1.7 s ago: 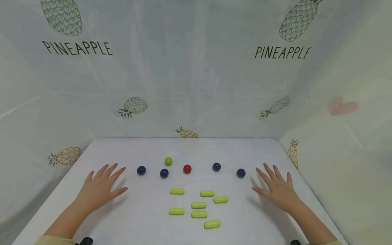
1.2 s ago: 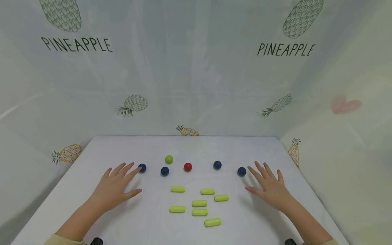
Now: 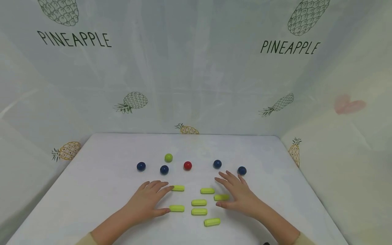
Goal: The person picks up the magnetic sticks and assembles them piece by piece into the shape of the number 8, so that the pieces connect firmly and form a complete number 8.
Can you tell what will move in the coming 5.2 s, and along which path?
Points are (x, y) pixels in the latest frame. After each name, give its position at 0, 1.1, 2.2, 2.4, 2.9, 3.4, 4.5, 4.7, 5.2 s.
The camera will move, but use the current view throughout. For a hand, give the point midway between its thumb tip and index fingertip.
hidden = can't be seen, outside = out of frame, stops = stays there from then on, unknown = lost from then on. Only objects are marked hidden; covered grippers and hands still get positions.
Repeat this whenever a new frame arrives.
yellow-green magnetic stick: (176, 208) (176, 208) (177, 208) (175, 205) (167, 198) (158, 189) (151, 176) stops
left hand: (171, 202) (178, 212) (177, 214) (176, 211) (166, 201) (156, 193) (149, 181) stops
right hand: (218, 194) (198, 207) (195, 210) (194, 206) (185, 194) (175, 183) (160, 173) stops

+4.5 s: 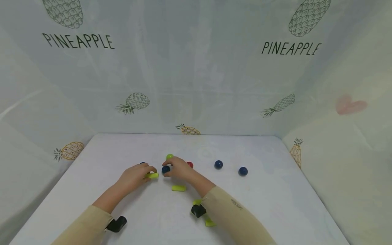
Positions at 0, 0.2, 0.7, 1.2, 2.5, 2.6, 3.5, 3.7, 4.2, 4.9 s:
left hand: (151, 181) (151, 180) (151, 180) (152, 180) (156, 177) (156, 177) (154, 176) (150, 173) (144, 170) (142, 172)

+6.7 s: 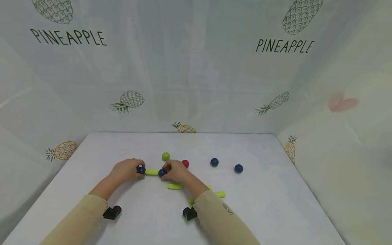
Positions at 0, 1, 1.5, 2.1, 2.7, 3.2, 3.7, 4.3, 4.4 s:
dark blue magnetic ball: (162, 173) (162, 173) (162, 172) (162, 172) (163, 173) (165, 171) (168, 169) stops
yellow-green magnetic stick: (175, 186) (175, 186) (175, 186) (175, 186) (174, 186) (173, 186) (165, 186) (154, 185) (152, 185)
left hand: (142, 176) (141, 174) (140, 173) (141, 171) (141, 172) (144, 171) (148, 170) stops
right hand: (161, 177) (160, 177) (160, 175) (166, 179) (170, 189) (170, 189) (162, 189) (150, 185) (149, 185)

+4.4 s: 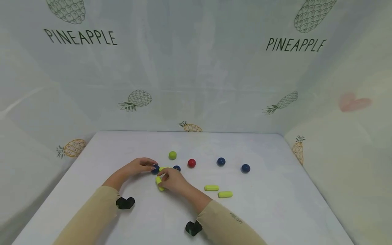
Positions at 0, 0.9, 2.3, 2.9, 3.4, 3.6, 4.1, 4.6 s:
yellow-green magnetic stick: (160, 184) (152, 183) stops
right hand: (157, 184) (150, 182) (151, 179) (151, 179) (153, 178) (157, 173) (169, 164) (170, 160)

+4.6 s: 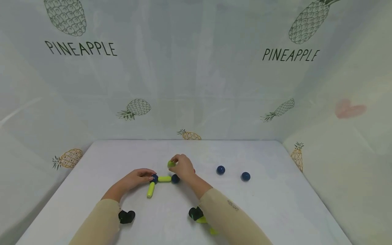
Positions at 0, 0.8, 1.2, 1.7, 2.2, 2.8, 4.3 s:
green magnetic ball: (171, 164) (171, 164) (171, 164) (170, 166) (166, 170) (162, 178) (152, 198)
right hand: (170, 168) (170, 166) (169, 166) (167, 168) (164, 172) (159, 181) (147, 204)

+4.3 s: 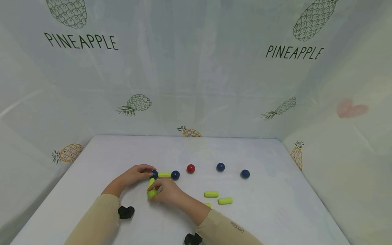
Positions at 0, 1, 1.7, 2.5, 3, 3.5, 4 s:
right hand: (147, 200) (145, 203) (144, 202) (149, 198) (163, 196) (175, 196) (186, 199)

